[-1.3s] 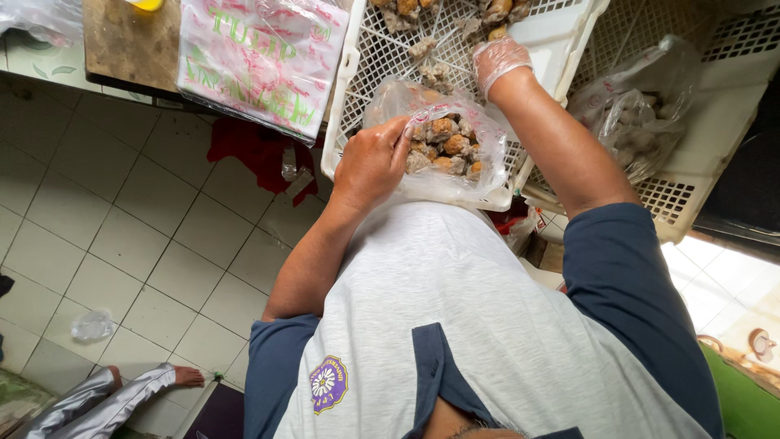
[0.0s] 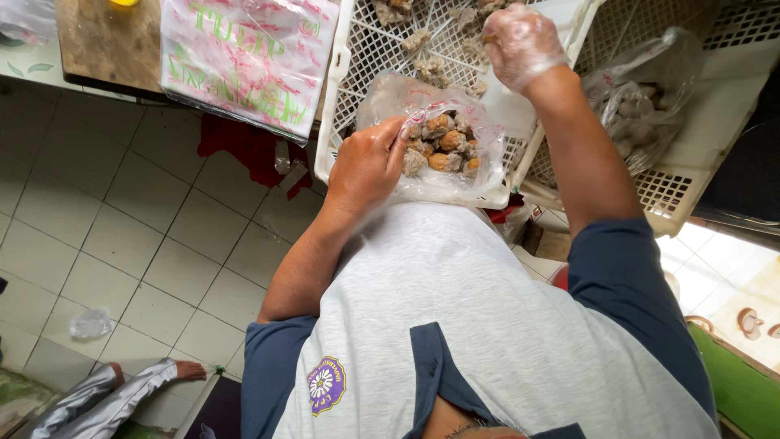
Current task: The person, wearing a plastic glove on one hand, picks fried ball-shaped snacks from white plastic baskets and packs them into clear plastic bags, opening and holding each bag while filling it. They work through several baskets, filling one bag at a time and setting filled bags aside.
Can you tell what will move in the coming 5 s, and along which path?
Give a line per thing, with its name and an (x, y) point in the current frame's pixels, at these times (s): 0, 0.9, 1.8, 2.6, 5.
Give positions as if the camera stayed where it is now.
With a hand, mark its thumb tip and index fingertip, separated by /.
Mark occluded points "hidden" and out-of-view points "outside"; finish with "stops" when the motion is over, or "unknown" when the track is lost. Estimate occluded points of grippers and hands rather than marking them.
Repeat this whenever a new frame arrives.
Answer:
fried snack ball with ragged batter: (491, 39) (499, 105) hidden hidden hidden
right hand: (487, 52)/(484, 40) (516, 97)/(500, 89) (415, 9)/outside (465, 135)/(443, 119) outside

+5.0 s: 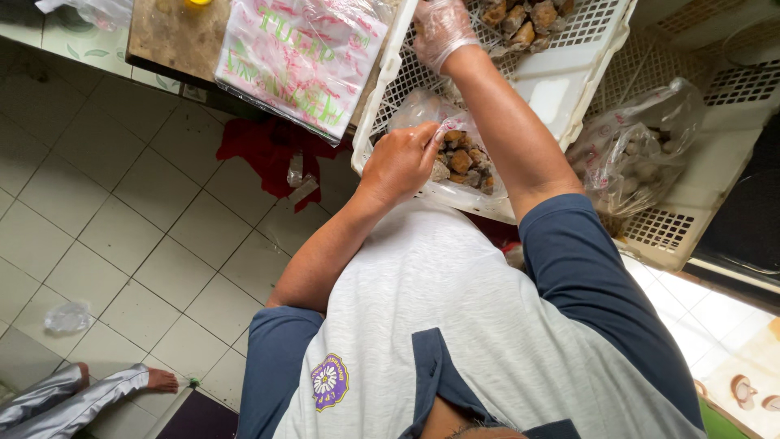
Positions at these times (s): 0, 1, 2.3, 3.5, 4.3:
left hand: (443, 132)/(437, 137) (441, 136)/(435, 146) (442, 139)/(439, 142) (435, 149)/(437, 147) (445, 147)/(441, 151)
right hand: (419, 28)/(415, 21) (477, 76)/(490, 62) (497, 88)/(493, 75) (478, 129)/(471, 114) (482, 103)/(488, 95)

